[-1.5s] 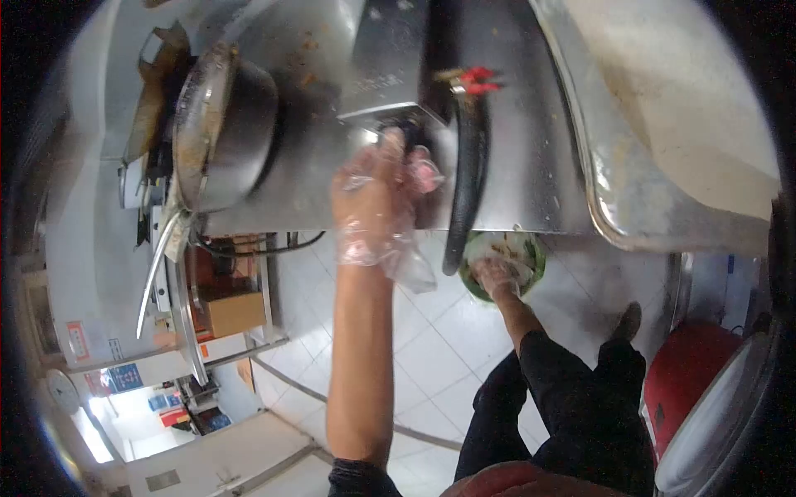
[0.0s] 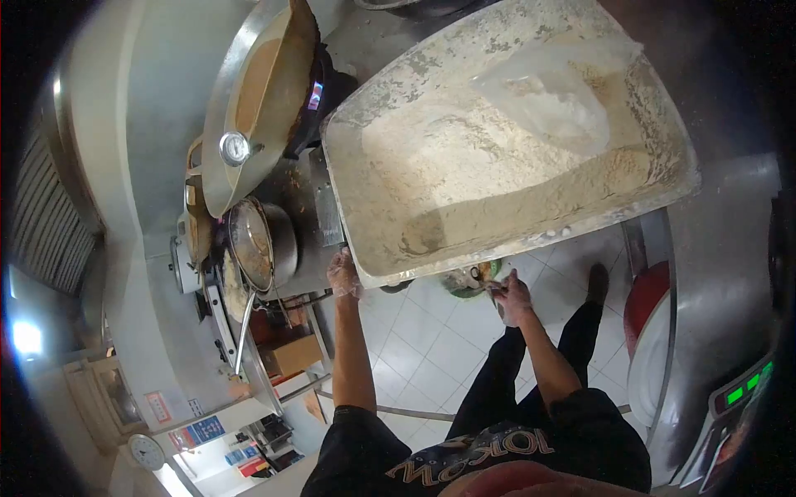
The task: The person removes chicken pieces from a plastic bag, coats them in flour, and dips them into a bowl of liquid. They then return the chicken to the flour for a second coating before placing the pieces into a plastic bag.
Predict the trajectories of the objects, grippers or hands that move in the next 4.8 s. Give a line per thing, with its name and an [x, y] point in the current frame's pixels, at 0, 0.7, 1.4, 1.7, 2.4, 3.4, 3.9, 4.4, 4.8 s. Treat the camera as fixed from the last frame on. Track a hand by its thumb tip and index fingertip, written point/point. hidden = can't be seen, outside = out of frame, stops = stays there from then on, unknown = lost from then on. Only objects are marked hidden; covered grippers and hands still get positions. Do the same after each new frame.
black-handled scissors: [494, 291] [584, 306] [661, 317] [715, 329] [722, 321] stops
clear plastic bag with orange marinade: hidden hidden hidden hidden hidden [717, 171] [723, 132] [749, 124] [732, 126]
left hand: [345, 248]/[349, 255] [344, 248]/[348, 250] [353, 263]/[347, 260] [423, 308]/[419, 302] unknown
right hand: [512, 271]/[506, 283] [621, 298]/[611, 306] [700, 326]/[676, 326] [733, 347]/[725, 339] unknown

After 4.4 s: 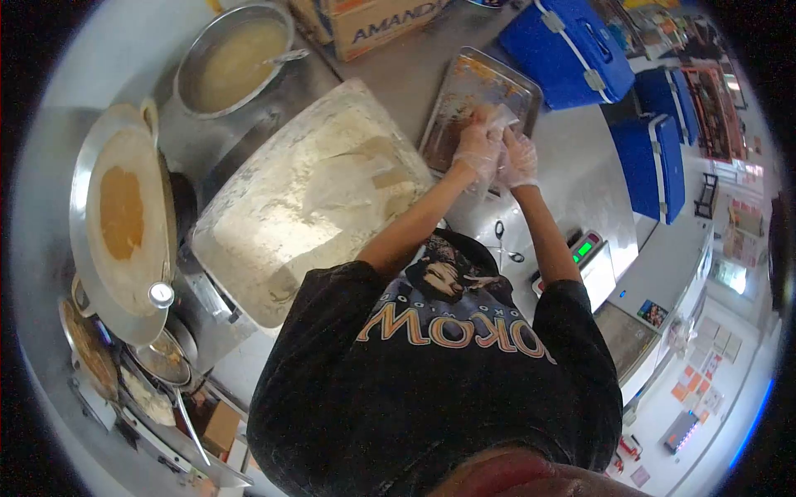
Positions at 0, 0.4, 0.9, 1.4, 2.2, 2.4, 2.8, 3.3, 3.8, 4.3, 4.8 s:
clear plastic bag with orange marinade: [494, 139] [480, 142] [463, 131] [490, 129] [484, 134] [473, 142] [503, 151] [566, 171] [442, 182] [305, 276] [289, 268]
left hand: [497, 131]/[495, 123] [480, 122]/[472, 117] [484, 177]/[480, 159] [505, 151]/[502, 121] [476, 127]/[478, 113] [469, 132]/[465, 127] [550, 156]/[520, 143] [547, 176]/[521, 158] [400, 185]/[424, 166] [270, 292]/[285, 266] [276, 304]/[273, 279]
right hand: [497, 145]/[500, 135] [487, 129]/[487, 121] [464, 125]/[465, 113] [492, 110]/[489, 106] [503, 100]/[503, 92] [476, 131]/[468, 118] [537, 153]/[521, 139] [619, 171]/[607, 166] [499, 160]/[488, 177] [270, 279]/[266, 260] [276, 248]/[274, 255]

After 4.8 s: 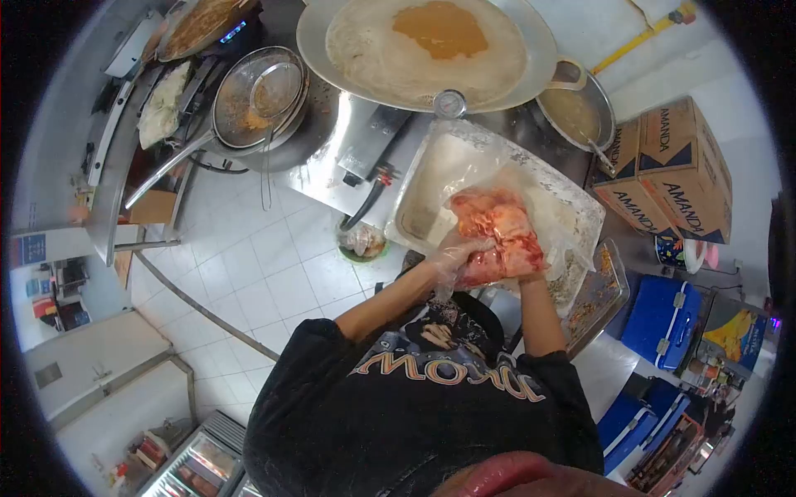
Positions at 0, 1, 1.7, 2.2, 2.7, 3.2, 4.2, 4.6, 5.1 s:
clear plastic bag with orange marinade: [495, 231] [485, 230] [495, 225] [577, 245] [584, 305] [595, 310] stops
marinated chicken piece: hidden hidden hidden hidden hidden hidden [445, 196] [454, 189] [469, 196]
marinated chicken piece: hidden hidden hidden hidden hidden [482, 186] [502, 177] stops
left hand: [494, 239]/[493, 223] [500, 244]/[470, 218] [549, 277]/[540, 280] [545, 305]/[553, 285] [480, 227]/[484, 187] [448, 200]/[445, 194] [468, 190]/[462, 187] [471, 205]/[471, 186] [477, 183]/[482, 177]
right hand: [516, 215]/[494, 211] [515, 228]/[510, 221] [530, 236]/[517, 231] [606, 252]/[593, 247] [604, 320]/[606, 321] [498, 204]/[510, 187] [513, 178]/[522, 172] [482, 204]/[487, 182] [495, 195]/[489, 177]

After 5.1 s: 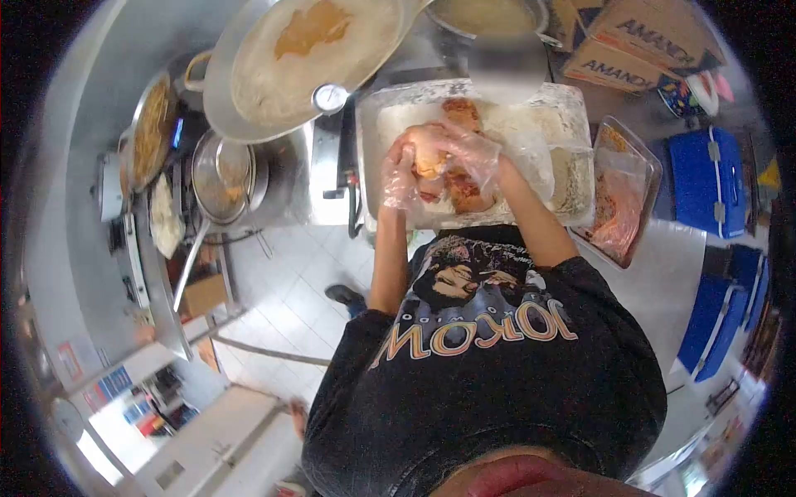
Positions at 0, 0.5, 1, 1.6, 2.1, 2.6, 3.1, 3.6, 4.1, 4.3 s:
marinated chicken piece: [428, 154] [413, 158] [411, 153] [407, 120] stops
marinated chicken piece: hidden hidden hidden [423, 171] [461, 172] [503, 133] [536, 140] [450, 161] [412, 154] [404, 153]
left hand: [409, 143]/[416, 133] [401, 156]/[417, 154] [400, 159]/[397, 146] [408, 168]/[400, 162] [449, 158]/[460, 153] [488, 133]/[484, 124] [498, 131]/[486, 125] [442, 153]/[451, 146] [419, 168]/[427, 165] [419, 163]/[419, 174]
right hand: [433, 143]/[426, 128] [417, 169]/[412, 157] [412, 157]/[415, 152] [418, 149]/[418, 155] [447, 140]/[448, 133] [500, 139]/[521, 120] [546, 133]/[547, 111] [439, 158]/[440, 144] [428, 170]/[422, 144] [422, 171]/[423, 153]

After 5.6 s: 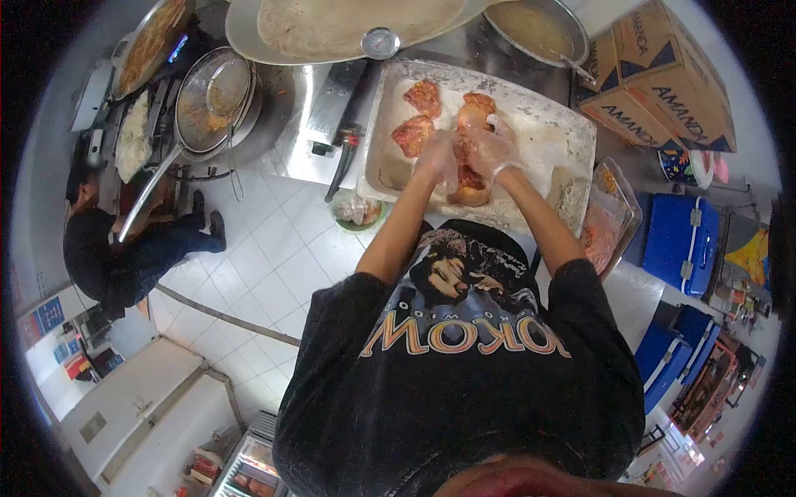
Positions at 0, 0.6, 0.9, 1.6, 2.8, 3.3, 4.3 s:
marinated chicken piece: [471, 122] [476, 124] [466, 147] [459, 154] [416, 137] [405, 135] [405, 135]
marinated chicken piece: hidden hidden hidden hidden [471, 122] [447, 122] [433, 164]
left hand: [457, 145]/[457, 144] [474, 140]/[481, 134] [469, 164]/[469, 154] [436, 132]/[443, 130] [442, 148]/[412, 120] [440, 127]/[455, 126] [434, 157]/[445, 160]
right hand: [465, 151]/[468, 127] [476, 135]/[483, 123] [464, 147]/[461, 122] [443, 151]/[442, 143] [472, 125]/[473, 107] [454, 125]/[454, 102] [440, 160]/[432, 143]

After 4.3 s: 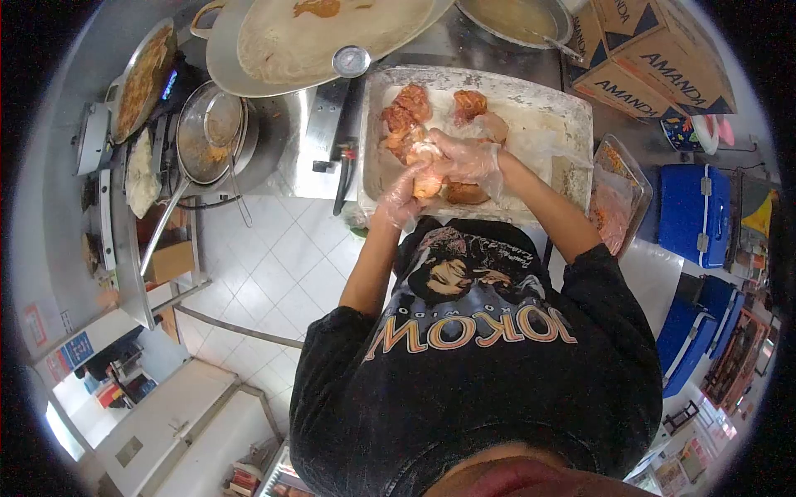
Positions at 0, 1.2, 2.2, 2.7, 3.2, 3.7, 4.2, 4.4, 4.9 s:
marinated chicken piece: [427, 169] [412, 153] hidden hidden hidden [387, 179] [387, 179] [387, 179] hidden
marinated chicken piece: [490, 128] [499, 118] [424, 154] [410, 151] [410, 146] hidden hidden hidden hidden
marinated chicken piece: [469, 106] [469, 106] [469, 106] [469, 106] [465, 103] [451, 130] [437, 142] [434, 141] [427, 158]
left hand: [426, 163]/[438, 164] [446, 141]/[414, 118] [426, 148]/[442, 146] [417, 151]/[420, 143] [430, 147]/[400, 121] [435, 122]/[448, 119] [417, 125]/[427, 121] [418, 130]/[434, 131] [424, 140]/[416, 149]
right hand: [430, 166]/[421, 149] [492, 112]/[489, 98] [438, 158]/[433, 140] [417, 155]/[418, 136] [460, 118]/[455, 101] [456, 118]/[453, 113] [437, 136]/[429, 119] [434, 137]/[431, 112] [435, 168]/[419, 145]

